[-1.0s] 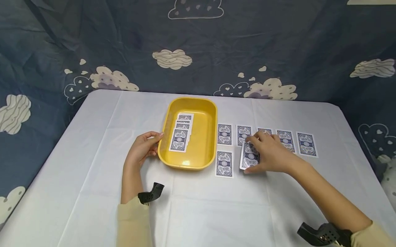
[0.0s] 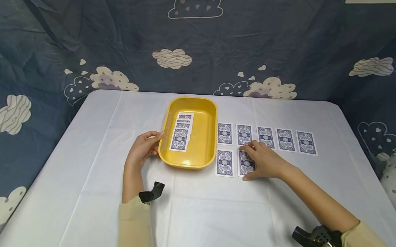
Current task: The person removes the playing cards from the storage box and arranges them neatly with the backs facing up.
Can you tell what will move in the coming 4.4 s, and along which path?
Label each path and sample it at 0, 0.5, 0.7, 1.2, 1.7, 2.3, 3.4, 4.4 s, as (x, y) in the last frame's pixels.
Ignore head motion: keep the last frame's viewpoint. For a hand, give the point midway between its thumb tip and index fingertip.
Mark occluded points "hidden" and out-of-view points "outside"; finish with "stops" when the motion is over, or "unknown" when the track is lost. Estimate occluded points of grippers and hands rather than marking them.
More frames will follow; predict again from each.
blue-backed playing card: (179, 140) (179, 140) (179, 140) (179, 140) (179, 140) (178, 139) (216, 117) (271, 166)
right hand: (246, 163) (246, 164) (246, 163) (231, 142) (189, 132) (182, 139) (220, 119) (272, 167)

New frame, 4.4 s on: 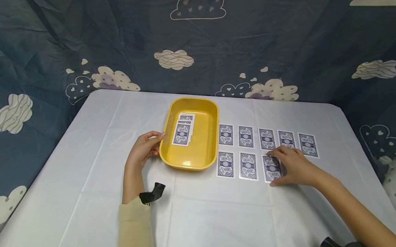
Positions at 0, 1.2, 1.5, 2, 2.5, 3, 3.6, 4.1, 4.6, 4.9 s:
blue-backed playing card: (182, 134) (182, 134) (182, 134) (179, 134) (177, 136) (182, 128) (243, 121) (296, 143) (297, 171) (296, 171)
right hand: (272, 169) (233, 140) (205, 131) (187, 135) (186, 137) (191, 128) (248, 122) (298, 144) (299, 171) (299, 172)

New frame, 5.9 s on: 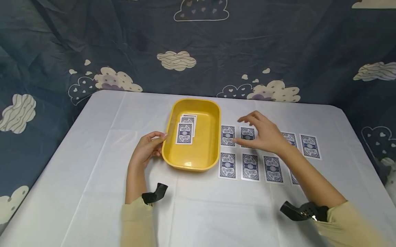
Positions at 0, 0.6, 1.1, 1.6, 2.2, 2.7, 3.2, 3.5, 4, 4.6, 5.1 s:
blue-backed playing card: (184, 133) (184, 133) (184, 133) (183, 129) (230, 122) (299, 149) (320, 176) stops
right hand: (240, 131) (190, 130) (189, 135) (189, 130) (233, 124) (299, 150) (320, 177) (320, 178) (321, 177) (310, 153) (246, 125)

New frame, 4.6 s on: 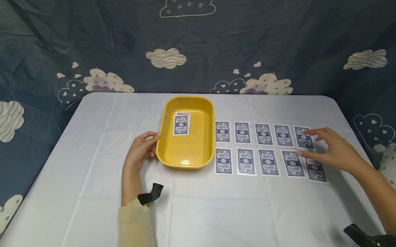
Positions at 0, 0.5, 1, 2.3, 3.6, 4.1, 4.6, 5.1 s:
blue-backed playing card: (181, 124) (181, 124) (181, 124) (184, 131) (322, 121) (328, 138) stops
right hand: (304, 144) (239, 120) (185, 126) (187, 132) (317, 122) (325, 139) (324, 140) (291, 121)

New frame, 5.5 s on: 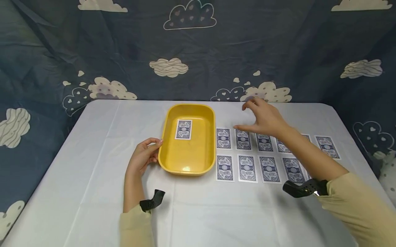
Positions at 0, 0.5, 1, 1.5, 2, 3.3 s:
blue-backed playing card: (183, 130) (183, 130) (183, 130) (182, 133) (182, 130) (304, 145)
right hand: (244, 120) (201, 122) (186, 132) (189, 132) (189, 129) (303, 145)

